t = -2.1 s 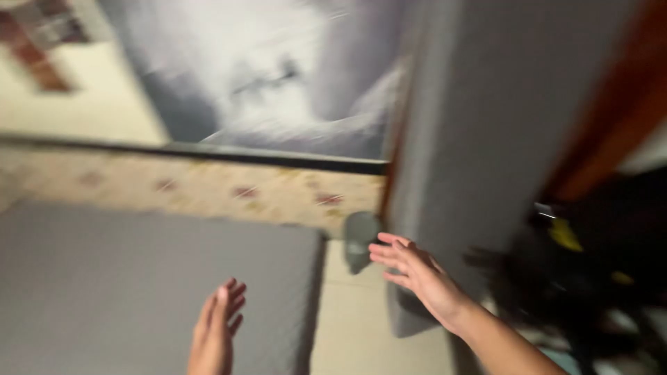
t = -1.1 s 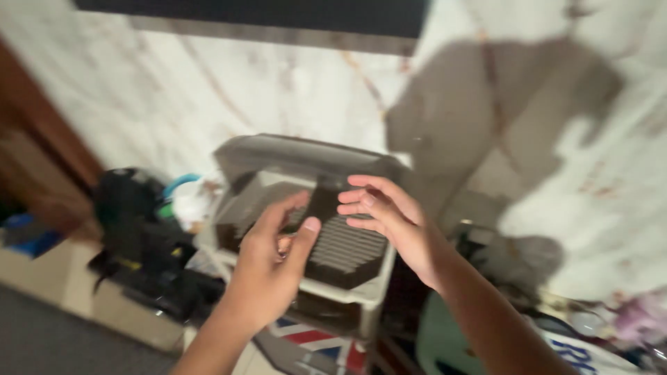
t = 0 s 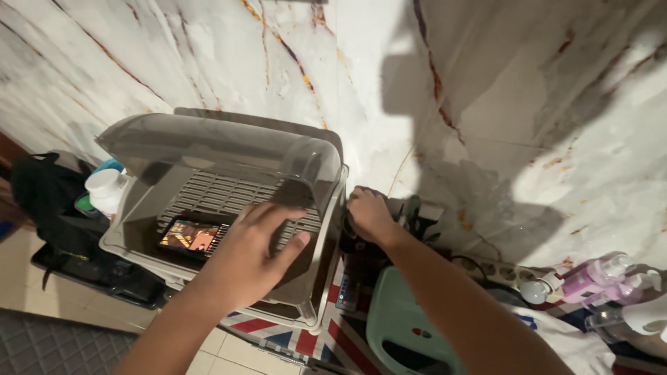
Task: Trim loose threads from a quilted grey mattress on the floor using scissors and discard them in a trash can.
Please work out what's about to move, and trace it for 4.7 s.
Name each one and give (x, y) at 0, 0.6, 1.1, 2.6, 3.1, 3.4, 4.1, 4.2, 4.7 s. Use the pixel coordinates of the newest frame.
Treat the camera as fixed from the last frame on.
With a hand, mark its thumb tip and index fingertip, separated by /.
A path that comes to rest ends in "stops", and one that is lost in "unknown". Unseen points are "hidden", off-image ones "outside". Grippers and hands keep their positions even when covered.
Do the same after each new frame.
black and white scissors: (351, 240) (290, 248) hidden hidden hidden hidden hidden hidden outside
left hand: (304, 238)/(301, 214) (179, 244)/(180, 212) unknown
right hand: (353, 217)/(352, 212) (331, 145)/(324, 141) outside unknown

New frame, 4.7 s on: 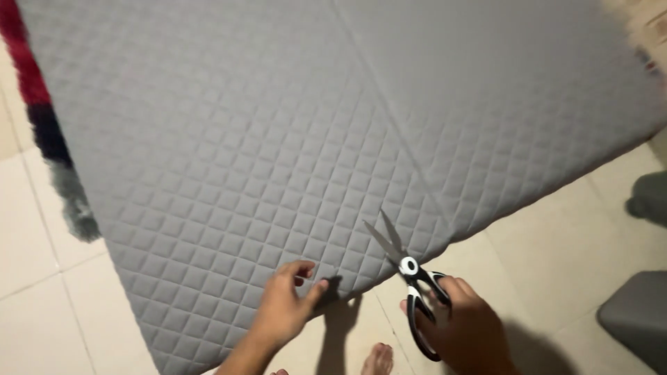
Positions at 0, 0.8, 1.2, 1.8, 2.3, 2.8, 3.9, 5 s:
black and white scissors: (412, 273) (382, 284) (379, 292) (370, 287) (367, 285) (370, 282) (408, 241) (374, 212)
left hand: (324, 284)/(311, 263) (323, 282)/(319, 278) (320, 280)/(318, 279) (322, 288)/(319, 286) (321, 288)/(317, 285) (310, 279)/(309, 277) (303, 237)/(293, 221) (300, 206)/(298, 194)
right hand: (403, 300)/(432, 290) (387, 309)/(398, 283) (393, 313)/(399, 286) (390, 305)/(389, 279) (389, 300)/(388, 277) (386, 297)/(391, 279) (406, 263)/(424, 246) (377, 230)/(392, 212)

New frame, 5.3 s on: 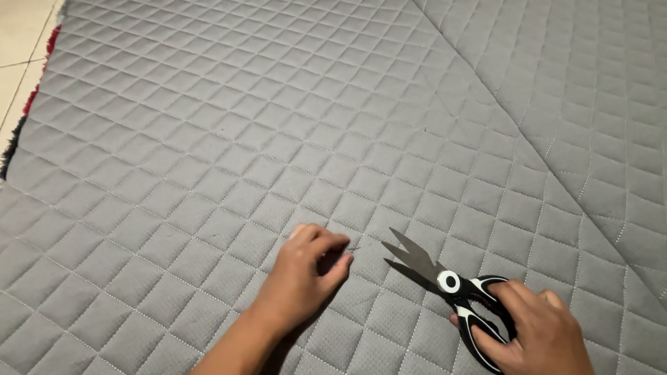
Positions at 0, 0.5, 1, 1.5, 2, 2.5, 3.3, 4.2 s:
black and white scissors: (456, 288) (458, 289) (459, 287) (463, 285) (467, 272) (476, 268) (482, 274) (484, 269)
left hand: (348, 259)/(346, 241) (347, 253)/(344, 247) (343, 250)/(341, 243) (340, 239)/(342, 237) (301, 234)/(295, 218) (234, 253)/(231, 246) (224, 259)/(223, 250) (235, 262)/(242, 249)
right hand: (467, 325)/(490, 295) (463, 324)/(488, 294) (461, 325)/(488, 297) (465, 319)/(495, 289) (482, 306)/(494, 271) (483, 297)/(500, 270) (492, 304)/(506, 276) (506, 307)/(517, 269)

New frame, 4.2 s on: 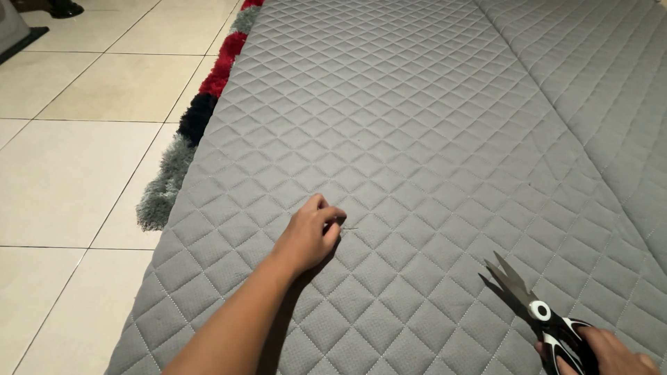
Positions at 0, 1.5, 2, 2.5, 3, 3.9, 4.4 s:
black and white scissors: (546, 318) (426, 249) (391, 298) (370, 311) (370, 311) (360, 261) (350, 259)
left hand: (336, 225)/(342, 217) (289, 313)/(289, 299) (290, 303)/(283, 299) (287, 306)/(282, 301) (290, 304)/(282, 302) (150, 321)/(150, 322) (279, 372)/(276, 366)
right hand: (565, 363)/(585, 328) (425, 278)/(447, 255) (415, 323)/(425, 282) (403, 336)/(404, 300) (403, 330)/(403, 301) (374, 291)/(390, 262) (365, 287)/(376, 258)

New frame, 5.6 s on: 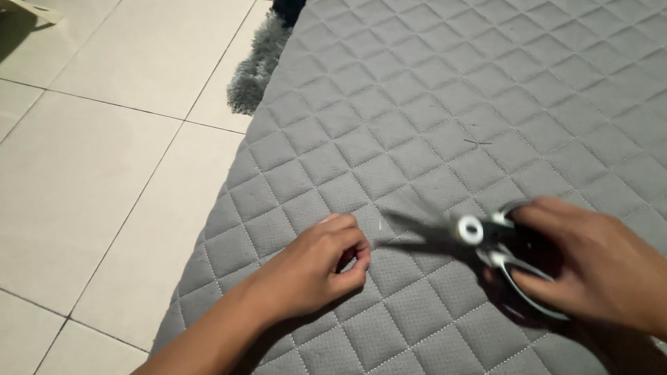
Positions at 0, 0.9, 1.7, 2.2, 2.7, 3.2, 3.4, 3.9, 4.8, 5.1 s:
black and white scissors: (479, 235) (470, 273) (472, 248) (561, 213) outside outside (544, 348) outside (487, 333) (479, 332)
left hand: (362, 267)/(357, 260) (374, 261)/(368, 254) (361, 239)/(351, 242) (379, 208)/(369, 202) (202, 295)/(210, 282) (265, 253)/(264, 252) (306, 244)/(301, 242) (313, 246)/(310, 240) (321, 233)/(317, 228) (322, 235)/(318, 230)
right hand: (500, 261)/(522, 221) (516, 298)/(509, 261) (511, 285)/(511, 243) (582, 262)/(601, 241) outside outside outside outside (535, 374)/outside (523, 365)/outside

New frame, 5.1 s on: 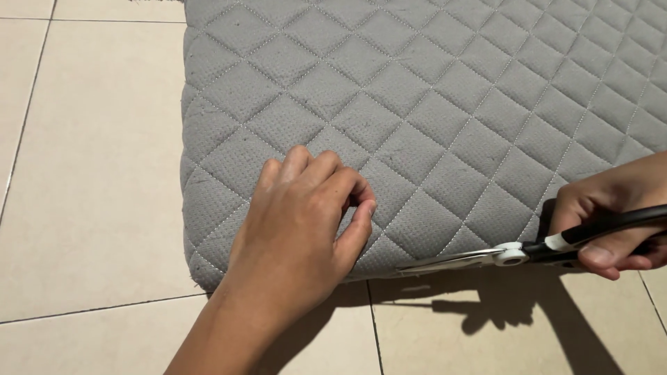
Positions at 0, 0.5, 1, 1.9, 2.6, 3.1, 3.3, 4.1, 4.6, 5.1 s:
black and white scissors: (522, 253) (523, 250) (521, 250) (519, 251) (506, 162) (421, 48) (397, 34) (230, 39) stops
left hand: (369, 208)/(358, 202) (370, 208)/(359, 203) (372, 206)/(359, 202) (373, 204)/(362, 201) (358, 177)/(351, 178) (230, 135)/(233, 143) (195, 154)/(209, 154) (148, 143)/(179, 152) (211, 147)/(235, 156) (202, 140)/(219, 146)
right hand: (591, 268)/(628, 266) (593, 260)/(628, 265) (589, 261)/(623, 269) (584, 265)/(621, 268) (567, 207)/(594, 222) (438, 111)/(467, 116) (434, 96)/(461, 69) (260, 183)/(236, 120) (258, 179)/(235, 113) (253, 199)/(228, 137)

